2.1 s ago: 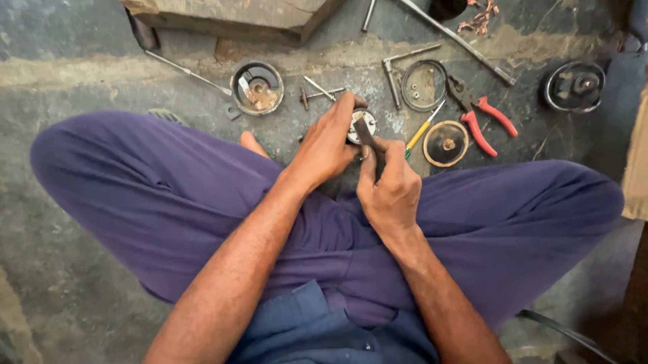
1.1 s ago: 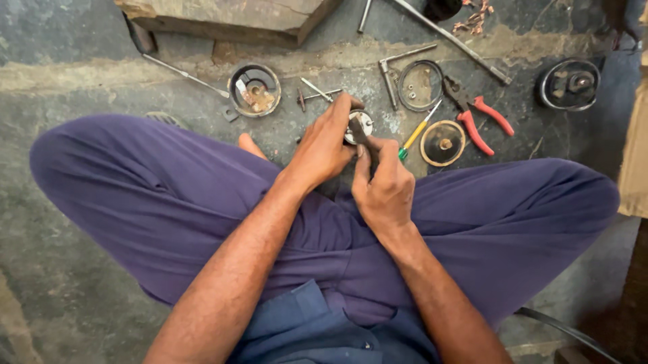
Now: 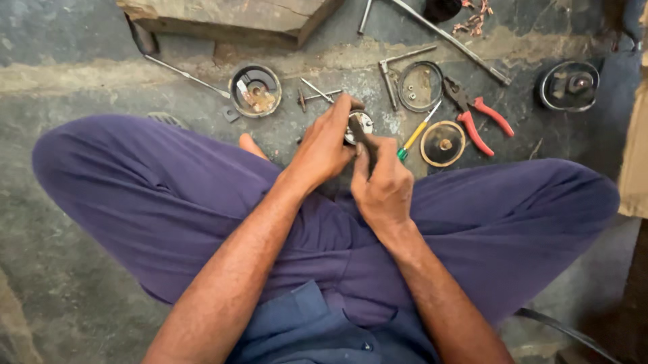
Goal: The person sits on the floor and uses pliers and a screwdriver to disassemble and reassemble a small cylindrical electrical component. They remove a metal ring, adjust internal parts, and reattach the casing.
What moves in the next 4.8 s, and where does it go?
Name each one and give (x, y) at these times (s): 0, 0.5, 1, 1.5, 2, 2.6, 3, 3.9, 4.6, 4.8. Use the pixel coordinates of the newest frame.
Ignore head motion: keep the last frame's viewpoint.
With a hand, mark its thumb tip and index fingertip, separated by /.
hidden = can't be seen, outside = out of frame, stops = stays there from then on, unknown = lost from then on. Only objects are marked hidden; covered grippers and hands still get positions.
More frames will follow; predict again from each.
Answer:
flat metal scraper blade: (363, 142) (369, 142) (365, 144) (366, 143) (369, 139) (358, 139) (358, 141) (378, 148) (369, 151) (369, 150)
right hand: (361, 148)/(370, 139) (362, 148)/(372, 138) (361, 149)/(371, 140) (361, 146)/(373, 140) (364, 145)/(375, 136) (362, 147)/(370, 136) (362, 151)/(371, 140) (382, 149)/(389, 135) (374, 160)/(376, 140) (373, 154)/(375, 137)

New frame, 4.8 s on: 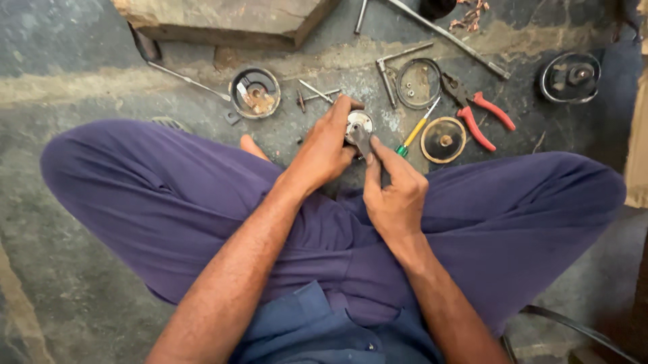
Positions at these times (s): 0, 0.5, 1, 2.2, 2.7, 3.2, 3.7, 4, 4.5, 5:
small cylindrical motor part with white end: (358, 126) (357, 125) (357, 121) (353, 116) (361, 106) (369, 96) (377, 86) (370, 93) stops
flat metal scraper blade: (369, 152) (369, 155) (369, 151) (360, 147) (371, 141) (382, 133) (393, 126) (389, 128) (385, 120) (378, 111)
right hand: (373, 155)/(374, 138) (371, 154)/(377, 136) (365, 156)/(374, 135) (360, 164)/(370, 140) (379, 68)/(392, 38) (387, 46)/(399, 38) (391, 134)/(400, 119) (385, 138)/(393, 119) (384, 132)/(390, 111) (391, 122)/(383, 101)

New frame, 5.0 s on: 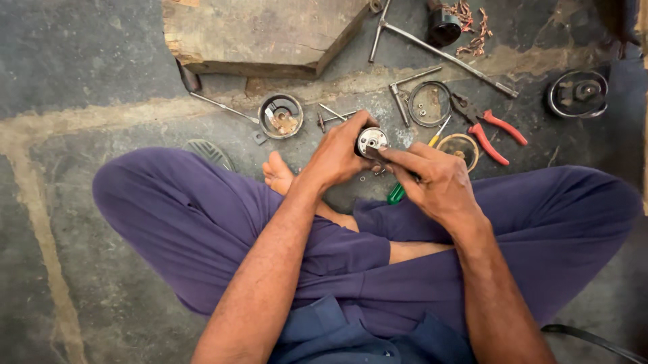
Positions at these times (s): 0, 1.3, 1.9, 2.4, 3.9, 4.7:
small cylindrical motor part with white end: (372, 143) (373, 143) (371, 142) (370, 143) (371, 143) (394, 142)
flat metal scraper blade: (381, 159) (374, 156) (373, 159) (374, 157) (413, 142) (413, 142)
left hand: (381, 167)/(374, 125) (378, 167)/(378, 127) (377, 165)/(379, 125) (377, 166)/(379, 127) (379, 166)/(377, 126) (401, 167)/(404, 128)
right hand: (393, 169)/(384, 150) (404, 171)/(383, 152) (405, 170)/(382, 152) (404, 173)/(383, 153) (437, 147)/(447, 123) outside

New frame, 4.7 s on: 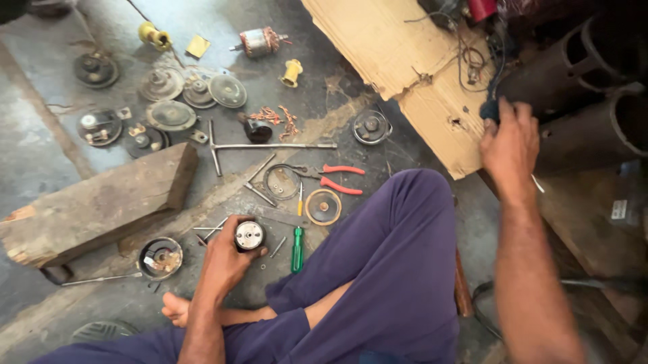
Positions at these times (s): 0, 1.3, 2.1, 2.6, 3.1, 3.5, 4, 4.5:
small cylindrical motor part with white end: (249, 236) (237, 249) (236, 251) (239, 247) stops
dark blue rag with trailing thread: (491, 109) (236, 235) (240, 235) (259, 256) (242, 254) (250, 269) (239, 256) (253, 250)
left hand: (266, 250)/(250, 221) (244, 262)/(227, 229) (241, 261)/(228, 230) (247, 255)/(226, 236) (243, 256)/(227, 234) (243, 254)/(227, 234) (239, 257)/(227, 234) (244, 257)/(228, 235)
right hand: (489, 126)/(497, 106) (253, 247)/(228, 242) (262, 247)/(227, 241) (254, 261)/(245, 251) (250, 271)/(234, 257) (240, 274)/(231, 261) (248, 271)/(235, 254) (262, 267)/(245, 248)

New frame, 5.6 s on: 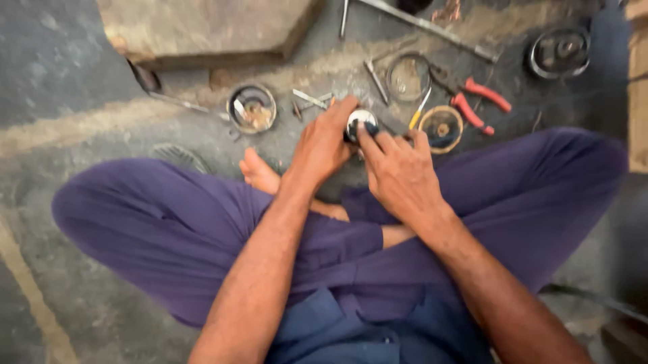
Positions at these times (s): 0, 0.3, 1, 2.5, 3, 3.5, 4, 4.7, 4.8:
dark blue rag with trailing thread: (369, 132) (372, 138) (375, 134) (391, 134) (389, 134) (386, 133) (383, 137) (390, 140) (385, 133)
left hand: (358, 139)/(358, 107) (357, 137)/(362, 106) (367, 144)/(361, 108) (363, 147)/(365, 109) (369, 149)/(362, 110) (364, 151)/(362, 111) (370, 152)/(362, 113) stops
right hand: (367, 159)/(364, 128) (376, 163)/(362, 128) (377, 143)/(377, 129) (370, 156)/(367, 124) (385, 147)/(374, 131) (369, 153)/(372, 125) (374, 144)/(378, 130) (385, 159)/(375, 131) (382, 152)/(377, 131)

